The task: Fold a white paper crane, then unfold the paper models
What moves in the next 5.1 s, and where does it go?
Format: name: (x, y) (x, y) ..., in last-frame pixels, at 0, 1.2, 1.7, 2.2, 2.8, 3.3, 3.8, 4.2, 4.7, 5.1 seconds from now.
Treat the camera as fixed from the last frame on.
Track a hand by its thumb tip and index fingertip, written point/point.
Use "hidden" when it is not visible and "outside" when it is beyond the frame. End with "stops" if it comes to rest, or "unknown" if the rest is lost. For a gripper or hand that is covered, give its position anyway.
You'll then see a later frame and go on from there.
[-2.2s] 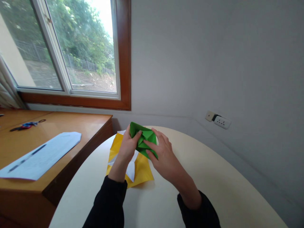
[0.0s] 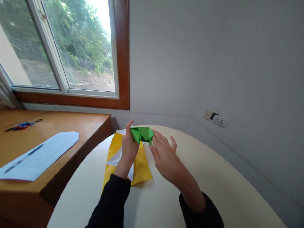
green origami paper: (143, 134) (147, 134) (146, 130) (145, 133) (150, 135) (150, 137) (150, 132) (149, 129) (148, 130) (153, 133)
left hand: (135, 138)/(133, 121) (143, 135)/(142, 132) (138, 132)/(138, 131) (140, 133)/(139, 134) (142, 135)/(142, 133) (143, 131)/(141, 130) (138, 129)/(141, 128) (137, 125)/(143, 125) (129, 126)/(131, 127) (134, 129)/(132, 130)
right hand: (153, 145)/(147, 137) (173, 142)/(170, 127) (152, 161)/(154, 149) (155, 166)/(155, 163) (158, 166)/(159, 159) (162, 161)/(160, 152) (162, 151)/(160, 145) (163, 143)/(160, 145) (166, 142)/(163, 146) (170, 145)/(168, 149)

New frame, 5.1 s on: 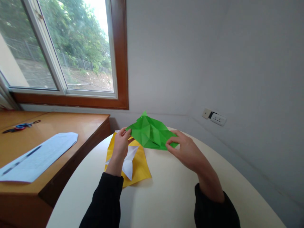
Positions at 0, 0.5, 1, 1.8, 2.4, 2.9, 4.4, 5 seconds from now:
green origami paper: (151, 132) (150, 129) (151, 127) (153, 137) (164, 146) (166, 145) (164, 146) (148, 137)
left hand: (133, 129)/(131, 129) (125, 129)/(122, 134) (124, 131)/(121, 136) (126, 131)/(130, 131) (134, 128)/(144, 130) (149, 142)/(150, 137) (129, 127)/(124, 127) (140, 128)/(140, 125)
right hand: (169, 144)/(166, 148) (169, 142)/(168, 147) (172, 137)/(170, 141) (176, 130)/(173, 131) (197, 125)/(196, 127) (205, 124)/(199, 126) (172, 135)/(174, 139) (151, 147)/(153, 150)

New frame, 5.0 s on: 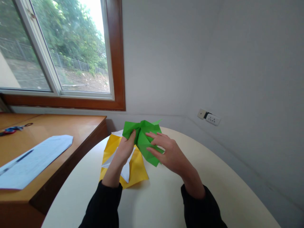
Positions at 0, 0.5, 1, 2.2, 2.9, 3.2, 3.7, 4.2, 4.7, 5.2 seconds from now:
green origami paper: (145, 138) (142, 131) (145, 139) (153, 149) (152, 150) (151, 147) (150, 139) (152, 127) (161, 121) (170, 115)
left hand: (136, 129)/(137, 127) (124, 127)/(130, 121) (126, 127)/(136, 122) (134, 129)/(131, 119) (143, 140)/(142, 135) (140, 135)/(139, 133) (131, 130)/(130, 130) (124, 124)/(127, 129) (138, 133)/(134, 133) (138, 133)/(133, 132)
right hand: (147, 148)/(149, 151) (143, 148)/(146, 152) (148, 143)/(136, 144) (158, 139)/(155, 141) (163, 139)/(162, 141) (174, 135)/(174, 139) (176, 164)/(182, 122) (168, 137)/(165, 137) (185, 128)/(188, 120) (197, 125)/(200, 121)

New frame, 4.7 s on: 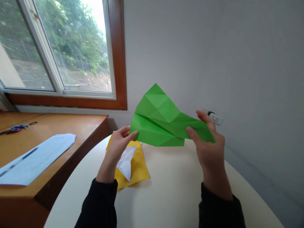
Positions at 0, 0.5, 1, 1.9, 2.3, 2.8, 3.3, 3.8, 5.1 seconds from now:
green origami paper: (163, 120) (171, 114) (168, 112) (162, 117) (157, 117) (154, 118) (154, 119) (169, 109) (159, 114)
left hand: (139, 132)/(136, 132) (139, 132)/(135, 131) (148, 153)/(148, 139) (126, 124)/(125, 126) (124, 125)/(120, 130) (121, 124)/(118, 131) (124, 125)/(121, 129) (130, 130)/(137, 127) (139, 126)/(133, 119)
right hand: (186, 127)/(190, 118) (199, 124)/(202, 120) (203, 123)/(205, 118) (209, 123)/(208, 119) (200, 122)/(200, 119) (198, 122)/(197, 119) (201, 122)/(200, 118) (213, 125)/(212, 122) (204, 125)/(201, 118)

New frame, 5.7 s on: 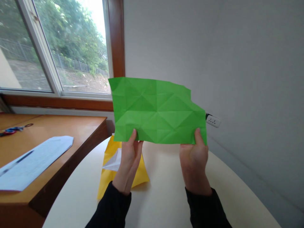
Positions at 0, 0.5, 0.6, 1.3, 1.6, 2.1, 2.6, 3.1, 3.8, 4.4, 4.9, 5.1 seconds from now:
green origami paper: (157, 112) (151, 121) (152, 120) (160, 117) (157, 118) (147, 140) (154, 157) (156, 152) (161, 126) (147, 121) (146, 121) (149, 120)
left hand: (137, 128)/(131, 122) (138, 129)/(131, 123) (141, 130)/(135, 124) (150, 132)/(144, 125) (151, 132)/(146, 125) (133, 129)/(131, 127) (137, 133)/(134, 132) (140, 135)/(140, 133) (140, 135)/(139, 133) (130, 130)/(130, 130) (129, 130)/(127, 135) (128, 130)/(126, 133)
right hand: (198, 127)/(196, 122) (187, 134)/(184, 126) (161, 137)/(154, 130) (153, 134)/(155, 131) (155, 134)/(156, 131) (182, 127)/(199, 115) (176, 135)/(173, 134) (182, 131)/(181, 129) (179, 132)/(176, 131) (171, 136)/(166, 129) (170, 136)/(168, 133) (174, 131)/(174, 132)

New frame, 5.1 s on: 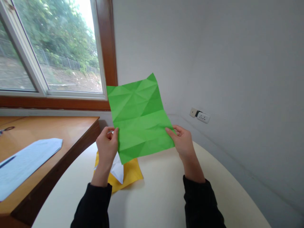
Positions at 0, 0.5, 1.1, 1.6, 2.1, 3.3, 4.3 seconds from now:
green origami paper: (140, 118) (139, 110) (135, 134) (134, 135) (133, 132) (129, 140) (122, 167)
left hand: (119, 129)/(117, 132) (134, 128)/(148, 129) (129, 132)/(135, 125) (129, 133)/(133, 128) (125, 131)/(130, 124) (107, 131)/(111, 125) unknown
right hand: (164, 128)/(165, 129) (151, 133)/(148, 132) (144, 139)/(137, 129) (142, 144)/(133, 129) (140, 144)/(130, 138) (142, 163)/(130, 159) (128, 196)/(118, 184)

